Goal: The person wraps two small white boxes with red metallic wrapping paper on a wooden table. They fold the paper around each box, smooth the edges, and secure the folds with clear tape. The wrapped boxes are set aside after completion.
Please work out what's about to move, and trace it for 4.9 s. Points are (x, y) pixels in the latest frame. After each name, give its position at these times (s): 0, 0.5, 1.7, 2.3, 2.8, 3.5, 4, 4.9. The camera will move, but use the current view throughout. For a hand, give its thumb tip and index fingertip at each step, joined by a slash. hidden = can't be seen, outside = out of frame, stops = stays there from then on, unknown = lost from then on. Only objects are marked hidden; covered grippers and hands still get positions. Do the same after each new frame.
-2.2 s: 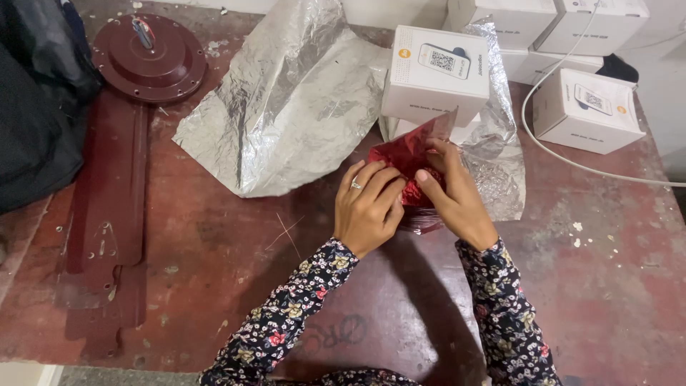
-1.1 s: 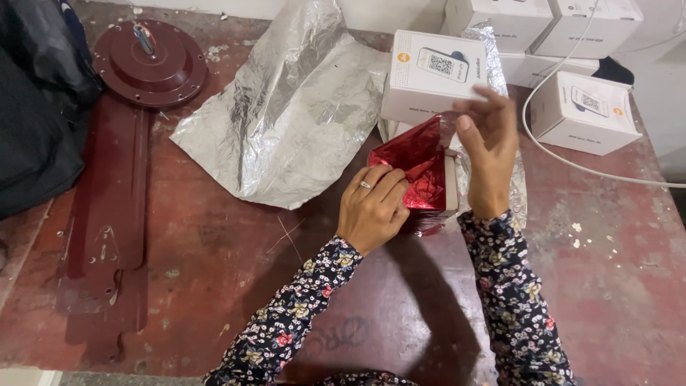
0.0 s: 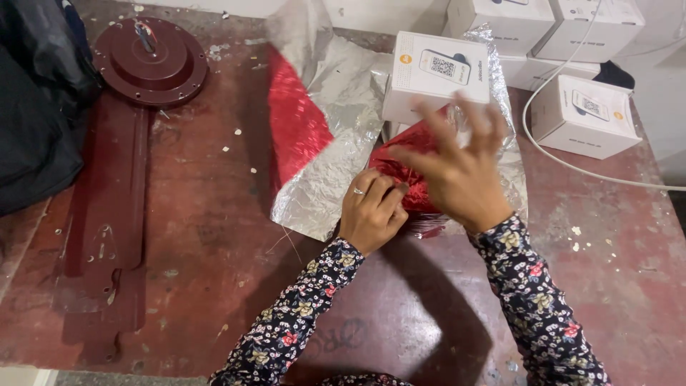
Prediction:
left hand: (397, 202)/(402, 185) (397, 203)/(401, 185) (397, 201)/(396, 192) (403, 205)/(393, 190) (404, 212)/(400, 179) (388, 194)/(402, 176) (402, 215)/(402, 192) (394, 176)/(400, 169)
right hand: (431, 146)/(399, 153) (446, 147)/(490, 88) (431, 204)/(409, 185) (425, 213)/(404, 192) (422, 218)/(412, 197) (466, 186)/(450, 175) (466, 191)/(457, 172) (457, 183)/(463, 154)

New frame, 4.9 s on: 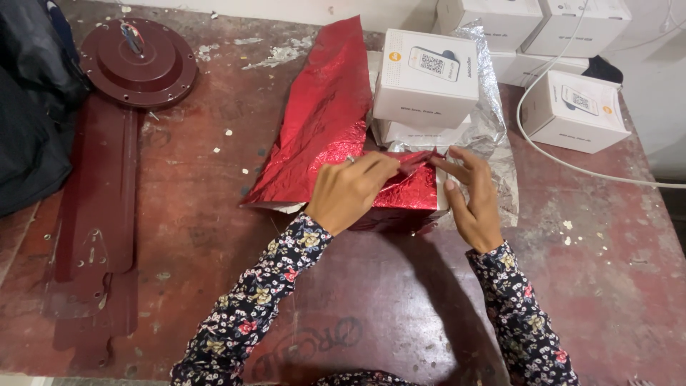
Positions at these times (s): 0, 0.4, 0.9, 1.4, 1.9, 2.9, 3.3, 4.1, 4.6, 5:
left hand: (385, 172)/(392, 166) (381, 199)/(392, 187) (383, 201)/(392, 187) (382, 188)/(394, 176) (389, 190)/(398, 178) (392, 210)/(391, 193) (395, 196)/(396, 167) (394, 193)/(395, 174) (393, 176)/(397, 168) (394, 180)/(398, 172)
right hand: (448, 178)/(454, 150) (455, 187)/(457, 151) (443, 177)/(435, 164) (418, 184)/(413, 167) (415, 179)/(414, 172) (415, 199)/(408, 186) (413, 179)/(411, 168) (415, 179)/(414, 175) (414, 182)/(409, 180) (414, 183)/(409, 181)

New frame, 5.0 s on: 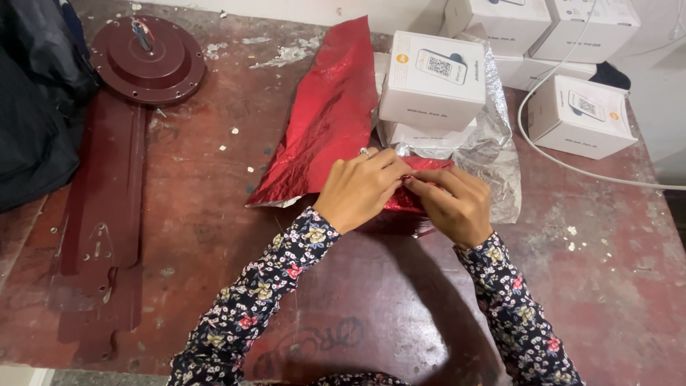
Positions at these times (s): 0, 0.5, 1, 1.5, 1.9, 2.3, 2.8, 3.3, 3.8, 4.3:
left hand: (399, 181)/(403, 174) (398, 202)/(394, 192) (397, 217)/(397, 191) (396, 217)/(396, 196) (399, 216)/(401, 191) (402, 222)/(402, 183) (396, 212)/(396, 191) (393, 212)/(390, 187) (399, 210)/(395, 190) (399, 208)/(395, 189)
right hand: (418, 185)/(414, 183) (416, 192)/(412, 186) (408, 218)/(406, 193) (409, 223)/(415, 178) (410, 218)/(409, 185) (411, 217)/(409, 186) (443, 211)/(433, 182) (542, 284)/(546, 277) (526, 368)/(532, 355) (524, 361)/(531, 351)

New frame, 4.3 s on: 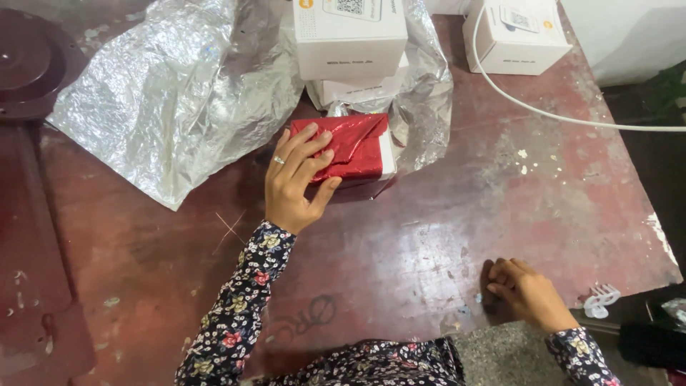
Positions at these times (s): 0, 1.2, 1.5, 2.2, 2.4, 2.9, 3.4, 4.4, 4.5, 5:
box wrapped in red foil paper: (345, 151) (345, 156) (343, 153) (344, 151) (343, 151) (344, 154) (343, 154) (323, 159) (297, 157) (327, 147)
small piece of dark tape: (488, 270) (426, 197) (347, 159) (343, 153) (343, 153) (339, 161) (338, 163) (319, 150) (272, 137) hidden
left hand: (339, 174)/(330, 155) (317, 164)/(331, 160) (317, 166)/(332, 161) (322, 171)/(330, 167) (323, 171)/(329, 166) (324, 173)/(327, 166) (322, 171)/(327, 166) (307, 190)/(274, 94) (277, 187)/(243, 97) (287, 170)/(280, 140)
right hand: (492, 287)/(497, 277) (428, 208)/(433, 200) (349, 162)/(354, 155) (347, 157)/(354, 150) (344, 157)/(354, 149) (357, 179)/(340, 162) (361, 182)/(347, 159) (463, 168)/(450, 145) (462, 168)/(449, 144) (370, 207)/(414, 119)

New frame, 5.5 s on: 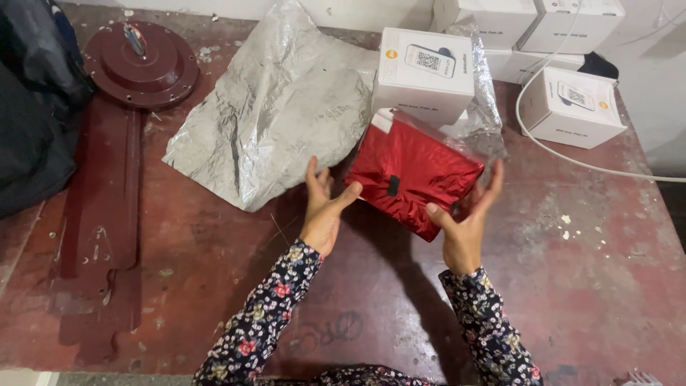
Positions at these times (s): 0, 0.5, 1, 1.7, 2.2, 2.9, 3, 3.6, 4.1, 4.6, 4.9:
box wrapped in red foil paper: (414, 174) (436, 177) (526, 206) (561, 184) (521, 148) (509, 126) (499, 154) stops
white box with QR code picture: (423, 75) (423, 75) (423, 75) (423, 75) (423, 75) (423, 75) (423, 75) (420, 72) (537, 101) (545, 108) (545, 108)
white box with printed icons: (445, 128) (445, 128) (445, 128) (445, 128) (445, 128) (445, 128) (445, 128) (445, 128) (445, 128) (390, 114) (417, 83)
silver-backed wrapping sheet: (477, 131) (477, 131) (436, 156) (452, 153) (405, 174) (396, 195) (394, 194) (386, 198) (383, 187) (373, 191) (371, 185)
left hand: (359, 182)/(313, 154) (355, 172)/(355, 155) (417, 236)/(434, 184) (381, 185)/(393, 172) (318, 225)/(331, 216) (386, 208)/(375, 174) (389, 201)/(376, 172) (389, 206)/(374, 174) (368, 207)/(360, 174) (371, 209)/(361, 173) (364, 213)/(361, 171)
right hand: (431, 208)/(498, 162) (426, 235)/(434, 231) (496, 272)/(497, 271) (522, 236)/(530, 216) (506, 192)/(491, 178) (476, 183)/(475, 154) (458, 174)/(483, 132) (411, 132)/(452, 90) (509, 148)/(582, 116) (391, 169)/(412, 107) (447, 119)/(455, 95)

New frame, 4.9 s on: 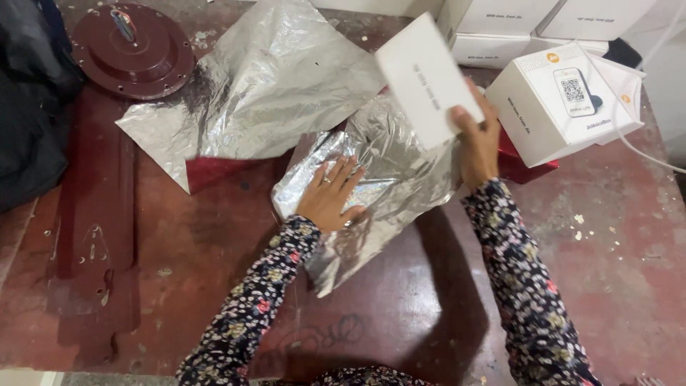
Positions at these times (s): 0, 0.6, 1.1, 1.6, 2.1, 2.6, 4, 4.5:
white box with printed icons: (429, 81) (441, 154) (454, 194) (449, 190) (448, 190) (438, 188) (380, 165) (380, 165)
silver-backed wrapping sheet: (373, 182) (378, 182) (385, 199) (381, 195) (381, 192) (374, 191) (363, 188) (363, 183)
left hand: (365, 208)/(363, 165) (328, 208)/(342, 170) (353, 212)/(350, 176) (315, 166)/(309, 154) (366, 161)/(370, 119) (364, 193)/(347, 162) (311, 181)/(296, 154) (324, 158)/(325, 138)
right hand: (456, 114)/(465, 87) (457, 176)/(472, 155) (424, 223)/(462, 197) (413, 234)/(457, 196) (415, 238)/(456, 200) (411, 229)/(448, 193) (458, 204)/(459, 192) (429, 198)/(430, 175)

